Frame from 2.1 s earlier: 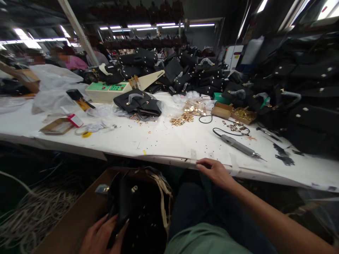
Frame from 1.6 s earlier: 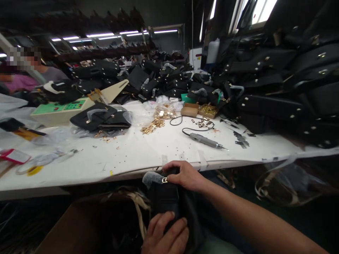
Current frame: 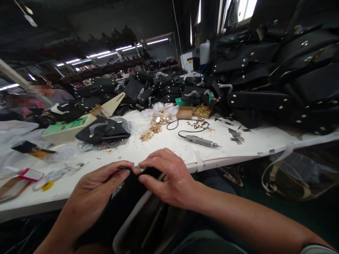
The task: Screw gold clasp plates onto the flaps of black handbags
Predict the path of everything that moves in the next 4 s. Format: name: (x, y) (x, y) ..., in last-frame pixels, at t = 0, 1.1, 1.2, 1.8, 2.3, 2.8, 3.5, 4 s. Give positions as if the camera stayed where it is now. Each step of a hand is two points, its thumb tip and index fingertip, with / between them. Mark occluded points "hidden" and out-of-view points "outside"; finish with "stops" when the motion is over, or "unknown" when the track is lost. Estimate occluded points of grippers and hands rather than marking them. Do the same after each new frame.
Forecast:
black handbag with beige lining: (132, 215) (170, 203) (172, 203) (169, 202) (171, 192) (171, 191) (172, 198) (180, 195)
left hand: (129, 172)/(130, 168) (173, 180)/(175, 179) (172, 179)/(175, 179) (174, 180)/(179, 182) (168, 181)/(170, 185) (168, 187)/(171, 189) (165, 162)/(167, 166) (174, 173)/(176, 170)
right hand: (140, 179)/(137, 170) (176, 175)/(176, 178) (179, 172)/(179, 175) (178, 179)/(179, 183) (174, 154)/(173, 153) (212, 170)/(217, 174) (185, 177)/(184, 178) (189, 176)/(187, 179)

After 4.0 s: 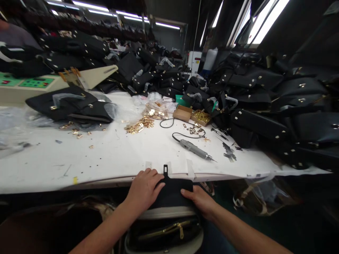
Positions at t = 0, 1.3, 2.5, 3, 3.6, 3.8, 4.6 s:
black handbag with beige lining: (165, 215) (169, 177) (168, 209) (169, 207) (167, 207) stops
gold clasp plate: hidden (151, 126) (174, 159) (172, 159) (165, 163) stops
left hand: (162, 184)/(164, 180) (162, 175)/(162, 174) (166, 172)/(166, 173) (167, 170)/(164, 162) (164, 165)/(164, 164) (164, 166)/(164, 164) (164, 164)/(164, 168)
right hand: (181, 193)/(176, 194) (152, 127)/(151, 127) (178, 161)/(174, 157) (173, 162)/(170, 159) (168, 164)/(165, 163) stops

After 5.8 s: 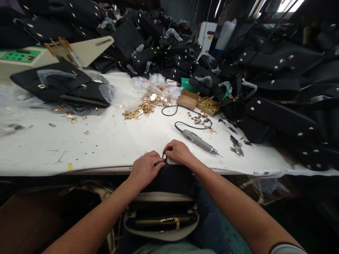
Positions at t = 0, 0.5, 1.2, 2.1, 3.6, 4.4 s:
right hand: (168, 152)/(164, 152) (167, 158)/(164, 153) (167, 159)/(164, 152) (166, 158)/(164, 152) (164, 152)/(165, 149) (168, 155)/(165, 150)

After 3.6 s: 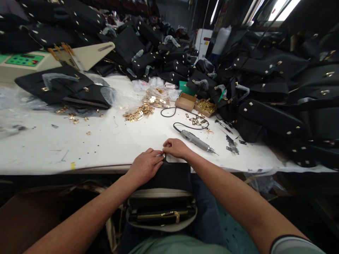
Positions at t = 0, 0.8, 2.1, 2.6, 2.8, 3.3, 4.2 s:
black handbag with beige lining: (163, 193) (163, 194) (169, 180) (172, 179) (173, 178) (173, 174) (163, 194)
gold slotted backing plate: hidden hidden hidden hidden hidden (200, 119) (168, 147)
right hand: (164, 151)/(164, 148) (168, 153)/(165, 149) (164, 157)/(161, 148) (184, 142)/(182, 139) (205, 127)/(202, 128) (200, 125)/(199, 124) (170, 149)/(166, 143)

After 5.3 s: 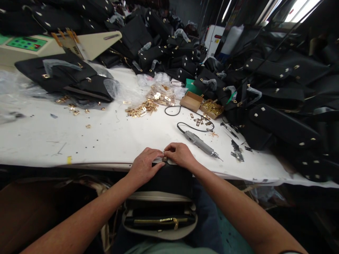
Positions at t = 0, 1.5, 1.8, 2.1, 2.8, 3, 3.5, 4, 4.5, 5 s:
black handbag with beige lining: (162, 198) (161, 195) (162, 195) (164, 195) (175, 179) (175, 180) (176, 178) (176, 178) (166, 193) (161, 199)
gray electric screwdriver: (201, 144) (201, 144) (201, 144) (201, 144) (201, 139) (225, 126) (236, 117) (232, 116) (214, 124) (185, 133)
right hand: (166, 153)/(165, 153) (169, 152)/(168, 153) (168, 151)/(168, 153) (168, 151)/(166, 152) (199, 141)/(198, 137) (230, 121)/(222, 123) (230, 110)/(229, 115) (226, 110)/(226, 114) (212, 115)/(209, 120) (179, 125)/(178, 132)

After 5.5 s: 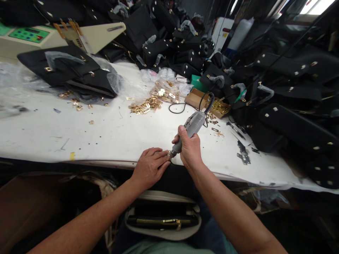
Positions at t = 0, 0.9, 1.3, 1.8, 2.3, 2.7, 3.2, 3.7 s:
gray electric screwdriver: (189, 133) (192, 129) (187, 128) (181, 129) (177, 128) (189, 129) (187, 136) (184, 136)
right hand: (181, 126)/(178, 135) (181, 124)/(182, 126) (173, 125)/(177, 126) (166, 130)/(169, 136) (162, 130)/(166, 136) (172, 132)/(175, 133) (175, 137)/(174, 138) (171, 138)/(173, 139)

